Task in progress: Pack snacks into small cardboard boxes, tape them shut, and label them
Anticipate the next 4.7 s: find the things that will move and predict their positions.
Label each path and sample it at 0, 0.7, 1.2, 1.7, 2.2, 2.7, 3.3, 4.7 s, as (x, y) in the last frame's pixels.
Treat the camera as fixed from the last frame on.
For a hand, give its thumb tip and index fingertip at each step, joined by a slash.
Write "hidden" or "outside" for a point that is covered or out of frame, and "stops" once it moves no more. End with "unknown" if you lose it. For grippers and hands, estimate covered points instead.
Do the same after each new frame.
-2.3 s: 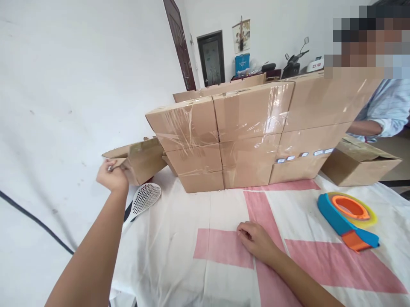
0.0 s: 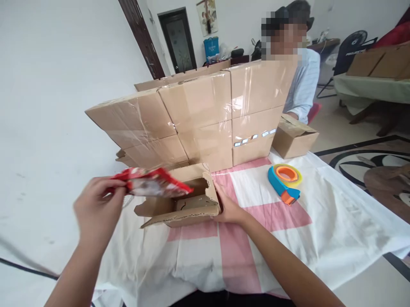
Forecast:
small cardboard box with yellowish tape: (181, 200) (188, 201) (189, 199) (195, 198) (198, 198) (200, 198) (205, 200) (205, 204)
red snack packet: (152, 182) (190, 193) (197, 197) (201, 194) (201, 194) (201, 194) hidden hidden
left hand: (124, 184)/(127, 183) (170, 188)/(170, 187) (178, 196)/(180, 197) unknown
right hand: (209, 219)/(213, 179) (212, 219)/(215, 179) (210, 223)/(215, 179) (219, 211)/(222, 175) (221, 202)/(219, 196) (224, 195)/(225, 172) (222, 193)/(223, 175) (273, 182)/(280, 183)

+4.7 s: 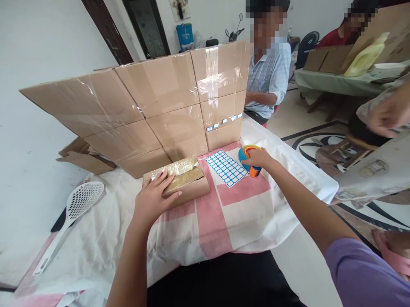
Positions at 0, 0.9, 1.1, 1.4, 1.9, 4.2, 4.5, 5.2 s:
blue and orange tape dispenser: (250, 159) (246, 195) (244, 197) (237, 190) (250, 185) (251, 203) (277, 232) (261, 164)
strip of clear tape: hidden hidden hidden hidden hidden hidden (227, 243) (162, 206)
left hand: (179, 191)/(174, 175) (228, 191)/(227, 184) (230, 190)/(226, 184) (237, 193)/(225, 178) (231, 199)/(232, 193) (241, 244)/(244, 248) (221, 241)/(224, 239) (160, 210)/(161, 206)
right hand: (242, 160)/(248, 160) (259, 183)/(248, 190) (258, 187)/(249, 186) (248, 211)/(243, 199) (261, 176)/(251, 171) (271, 184)/(258, 186) (328, 215)/(284, 228) (261, 149)/(264, 153)

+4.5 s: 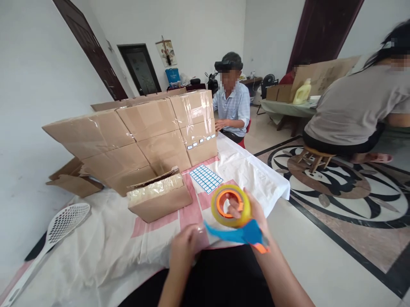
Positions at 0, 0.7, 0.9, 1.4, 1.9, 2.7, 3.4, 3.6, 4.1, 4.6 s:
blue and orange tape dispenser: (236, 217) (233, 173) (230, 173) (230, 170) stops
strip of clear tape: (201, 236) (147, 209) (149, 208) (164, 219) (157, 185) (159, 184) hidden hidden hidden hidden
left hand: (196, 234)/(200, 234) (145, 212)/(146, 211) (147, 210)/(148, 209) (163, 229)/(163, 224) (147, 191)/(149, 181) (155, 199)/(160, 191) (155, 202)/(157, 194) stops
right hand: (248, 190)/(230, 206) (227, 160)/(231, 163) (217, 166)/(222, 159) (165, 216)/(168, 219) (162, 178)/(160, 182) (160, 186)/(162, 181) (194, 178)/(195, 169) (202, 173)/(206, 167) (196, 152)/(197, 154) (194, 145)/(194, 148)

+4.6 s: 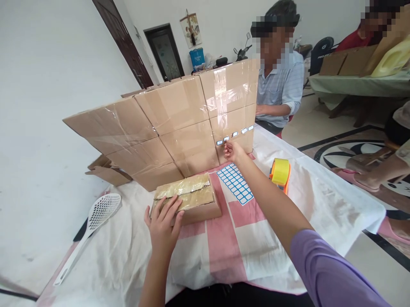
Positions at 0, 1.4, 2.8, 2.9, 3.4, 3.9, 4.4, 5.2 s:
small blue-edged label: (226, 139) (224, 138) (223, 176) (223, 182) (227, 197) (231, 216) (223, 188) (215, 187)
left hand: (179, 211)/(181, 201) (179, 211)/(181, 200) (179, 209)/(181, 200) (179, 209)/(181, 200) (195, 211)/(195, 204) (220, 218)/(223, 221) (183, 199)/(176, 194) (164, 194)/(160, 189)
right hand: (225, 140)/(225, 144) (226, 142)/(221, 140) (221, 179)/(221, 174) (221, 187)/(220, 181) (223, 202)/(224, 202) (228, 220)/(223, 221) (225, 190)/(219, 194) (216, 191)/(214, 186)

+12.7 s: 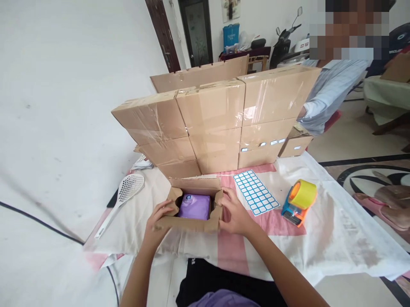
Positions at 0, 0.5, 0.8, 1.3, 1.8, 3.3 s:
blue and orange tape dispenser: (299, 202) (299, 202) (299, 202) (298, 207) (244, 239) (245, 232)
left hand: (174, 219)/(174, 210) (201, 219)/(200, 201) (200, 220)/(199, 203) (220, 267)/(227, 268) (239, 256)/(245, 257) (237, 265)/(238, 279)
right hand: (215, 224)/(216, 209) (216, 217)/(216, 196) (317, 200)/(331, 203) (301, 207)/(315, 193) (246, 236)/(252, 208) (258, 214)/(254, 203)

